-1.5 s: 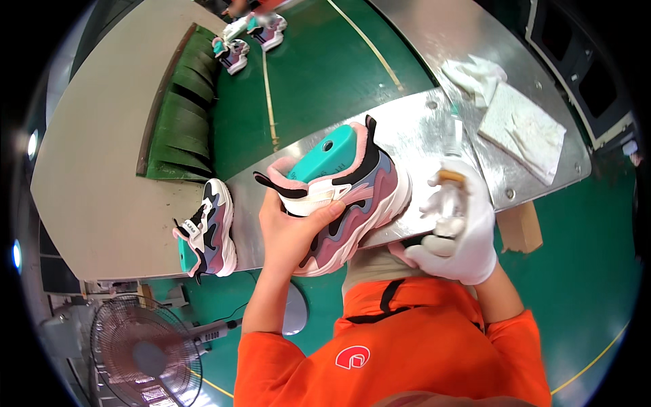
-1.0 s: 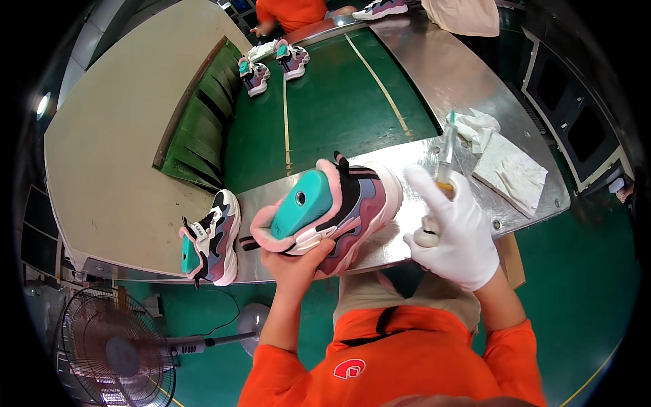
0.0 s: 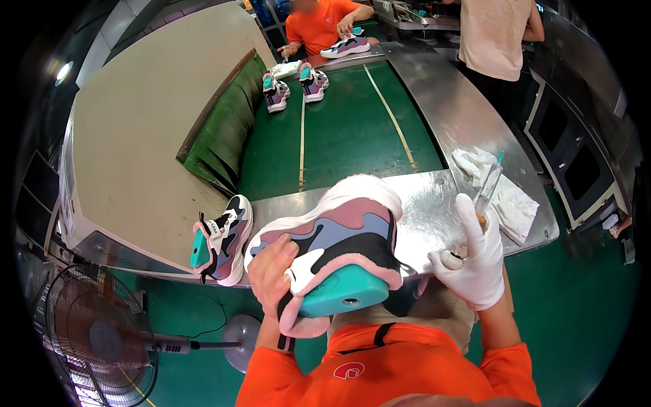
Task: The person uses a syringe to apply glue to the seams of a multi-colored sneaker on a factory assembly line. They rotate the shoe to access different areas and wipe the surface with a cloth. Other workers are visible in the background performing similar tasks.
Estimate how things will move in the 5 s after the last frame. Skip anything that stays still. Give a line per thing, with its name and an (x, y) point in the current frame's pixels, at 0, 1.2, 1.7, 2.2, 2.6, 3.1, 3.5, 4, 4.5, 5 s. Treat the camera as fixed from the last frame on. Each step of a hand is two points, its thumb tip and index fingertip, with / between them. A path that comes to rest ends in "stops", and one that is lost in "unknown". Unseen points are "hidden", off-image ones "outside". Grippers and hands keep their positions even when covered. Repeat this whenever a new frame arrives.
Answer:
multi-colored sneaker with teal last: (331, 247) (326, 138) (318, 141) stops
glue syringe with teal tip: (478, 214) (478, 196) (486, 185) (497, 187) (500, 196) (493, 203) (492, 208) (492, 207) (501, 203) (503, 203)
left hand: (309, 286)/(284, 272) (331, 140)/(295, 121) (378, 127)/(372, 109) (468, 183)/(473, 177) (469, 165)/(467, 144) (446, 198)/(440, 168) (457, 186)/(456, 163) (389, 194)/(395, 182) (385, 191)/(394, 177) (377, 179)/(388, 178)
right hand: (438, 256)/(458, 198) (446, 233)/(474, 187) (483, 195)/(477, 185) (526, 196)/(498, 182) (509, 213)/(500, 191) (493, 216)/(496, 196) (478, 230)/(494, 199) (472, 230)/(493, 198) (486, 220)/(508, 193) (490, 217)/(510, 194)

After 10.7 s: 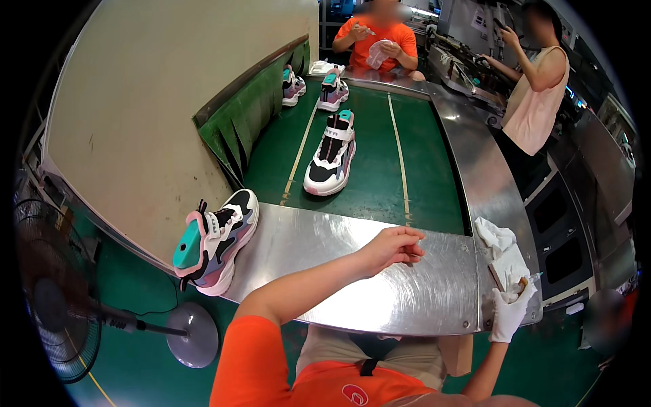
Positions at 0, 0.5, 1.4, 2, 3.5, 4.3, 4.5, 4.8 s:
multi-colored sneaker with teal last: hidden hidden (486, 101) (486, 101) (486, 101) (392, 308) (391, 309) (385, 310)
glue syringe with teal tip: (519, 284) (508, 277) (503, 287) (501, 289) (498, 285) (506, 280) (500, 292) (468, 289)
left hand: (415, 235)/(422, 237) (414, 237)/(420, 238) (413, 235)/(421, 238) (462, 184)/(454, 165) (427, 280)/(449, 241) (384, 344)/(395, 341) (375, 343)/(391, 343) (375, 347)/(392, 348)
right hand: (500, 291)/(527, 276) (483, 291)/(516, 271) (478, 299)/(507, 280) (471, 305)/(502, 285) (471, 295)/(500, 278) (488, 303)/(502, 274) (494, 312)/(492, 290) (529, 292)/(465, 279)

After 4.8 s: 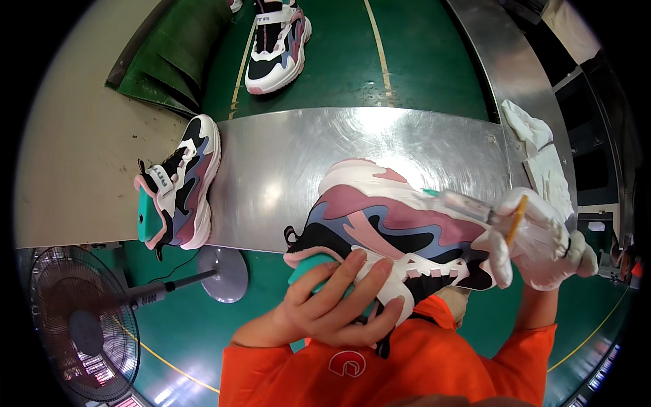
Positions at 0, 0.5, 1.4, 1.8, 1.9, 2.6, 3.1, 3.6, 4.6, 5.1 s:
multi-colored sneaker with teal last: (392, 234) (385, 234) (385, 234) (387, 235) (386, 234) (390, 237) (393, 239) (396, 237) (416, 238) (427, 242)
glue syringe with teal tip: (503, 217) (467, 209) (469, 214) (480, 217) (482, 218) (498, 221) (515, 230) (525, 237) (547, 244) (545, 252)
left hand: (378, 290)/(397, 299) (390, 298)/(402, 301) (381, 296)/(400, 303) (377, 298)/(398, 303) (379, 299)/(397, 301) (384, 302)/(394, 298) (382, 302)/(393, 297) (378, 292)/(393, 293) (370, 278)/(390, 284) (377, 287)/(389, 285)
right hand: (586, 250)/(499, 198) (565, 237)/(463, 189) (532, 219)/(465, 207) (533, 224)/(476, 218) (534, 225)/(479, 221) (611, 242)/(491, 202) (594, 249)/(503, 228) (590, 288)/(524, 240) (608, 275)/(534, 235) (590, 278)/(556, 242)

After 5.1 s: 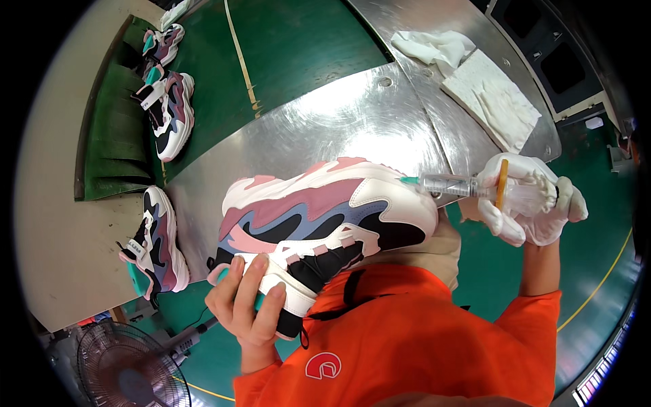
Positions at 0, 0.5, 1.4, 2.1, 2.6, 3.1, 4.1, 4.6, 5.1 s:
multi-colored sneaker with teal last: (317, 229) (321, 231) (320, 234) (323, 227) (324, 226) (324, 228) (317, 227) (323, 225) (328, 221)
glue syringe with teal tip: (488, 188) (434, 79) (420, 72) (508, 151) (517, 130) (458, 150) (482, 189) (489, 189) (505, 206)
left hand: (284, 284)/(279, 282) (288, 287)/(285, 288) (294, 287)/(297, 293) (289, 284)/(294, 290) (290, 285)/(289, 291) (290, 281)/(289, 288) (297, 279)/(301, 286) (291, 279)/(294, 285) (297, 279)/(294, 281)
right hand: (580, 203)/(502, 170) (416, 137)/(419, 60) (403, 132)/(383, 64) (488, 200)/(503, 143) (537, 208)/(504, 111) (482, 234)/(452, 126) (607, 242)/(469, 181) (599, 235)/(475, 181) (595, 257)/(496, 199)

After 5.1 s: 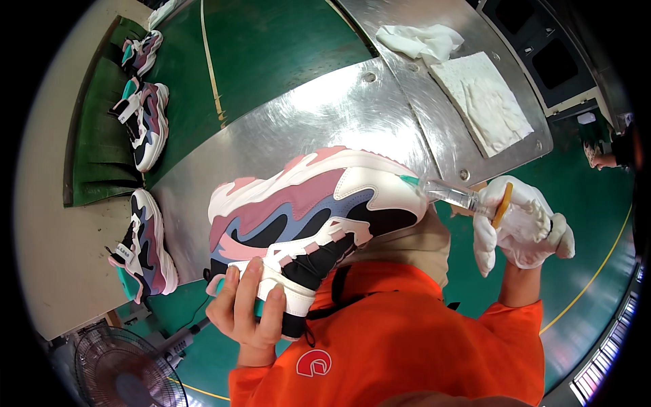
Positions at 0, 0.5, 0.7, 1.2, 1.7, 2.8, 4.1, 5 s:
multi-colored sneaker with teal last: (307, 224) (316, 223) (315, 221) (316, 218) (312, 216) (321, 162) (304, 165) (288, 245)
glue syringe with teal tip: (486, 206) (486, 210) (485, 218) (488, 232) (477, 244) (439, 225) (426, 224) (468, 195)
left hand: (279, 281)/(275, 285) (297, 289)/(280, 283) (304, 281)/(279, 282) (314, 276)/(282, 281) (308, 273)/(279, 277) (265, 202)/(240, 140) (390, 131)/(365, 87) (366, 214)/(367, 142)
right hand: (581, 259)/(476, 198) (561, 265)/(475, 203) (547, 265)/(472, 208) (544, 300)/(477, 217) (507, 326)/(465, 230) (437, 316)/(430, 233) (407, 299)/(418, 230) (427, 254)/(467, 180)

